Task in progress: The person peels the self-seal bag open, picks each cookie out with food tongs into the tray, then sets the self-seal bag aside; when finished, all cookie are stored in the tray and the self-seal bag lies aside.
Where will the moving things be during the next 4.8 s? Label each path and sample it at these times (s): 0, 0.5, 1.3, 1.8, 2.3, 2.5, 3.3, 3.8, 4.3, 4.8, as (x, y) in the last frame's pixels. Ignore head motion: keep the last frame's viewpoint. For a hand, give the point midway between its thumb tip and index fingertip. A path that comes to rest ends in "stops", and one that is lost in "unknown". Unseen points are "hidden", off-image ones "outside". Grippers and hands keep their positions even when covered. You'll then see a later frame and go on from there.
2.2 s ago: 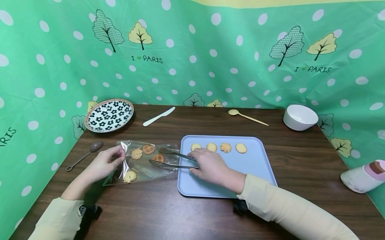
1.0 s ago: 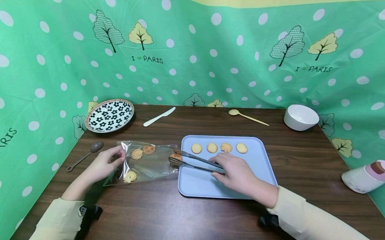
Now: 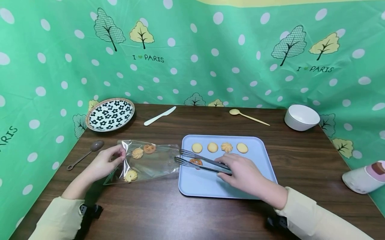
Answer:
metal food tongs: (202, 163) (175, 160) (169, 156) (171, 154) (169, 159) (168, 154) (172, 155) (167, 151) (169, 153) (172, 158)
right hand: (222, 169) (194, 164) (185, 158) (188, 158) (186, 160) (185, 158) (189, 158) (182, 155) (185, 159) (190, 162)

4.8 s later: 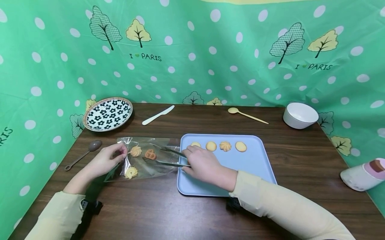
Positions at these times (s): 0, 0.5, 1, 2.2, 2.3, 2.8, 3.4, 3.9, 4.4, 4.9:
metal food tongs: (170, 157) (168, 157) (174, 158) (236, 169) (235, 169) (191, 160) (158, 163) (153, 165) (153, 165) (160, 164)
brown pretzel-shaped cookie: (150, 155) (151, 154) (158, 156) (214, 161) stops
pale yellow flower-shaped cookie: (131, 173) (131, 173) (131, 173) (131, 173) (131, 173) (131, 173) (131, 173) (131, 173) (123, 173) (132, 169)
right hand: (188, 162) (184, 161) (194, 164) (254, 179) (252, 177) (210, 166) (178, 163) (172, 163) (172, 164) (181, 162)

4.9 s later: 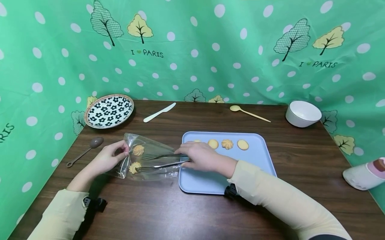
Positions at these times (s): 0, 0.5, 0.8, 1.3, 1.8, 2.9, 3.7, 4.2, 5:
metal food tongs: (162, 162) (157, 162) (169, 160) (167, 160) (190, 156) (260, 164) (222, 155) (179, 161) (159, 154)
pale yellow flower-shaped cookie: (135, 167) (136, 166) (146, 164) (148, 163) (168, 157) (233, 160) stops
right hand: (183, 161) (177, 161) (187, 159) (187, 160) (211, 160) (282, 173) (243, 163) (199, 164) (175, 156)

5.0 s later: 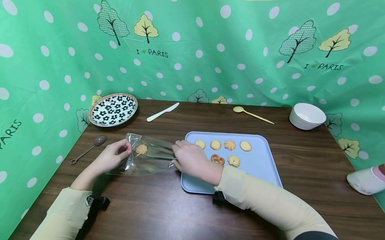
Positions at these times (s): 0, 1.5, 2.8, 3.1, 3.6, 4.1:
metal food tongs: (162, 153) (171, 153) (269, 168) (276, 171) (280, 165) (298, 162)
golden swirl cookie: (141, 149) (151, 151) (243, 156) (249, 159) stops
right hand: (178, 155) (186, 155) (288, 180) (295, 183) (298, 178) (316, 175)

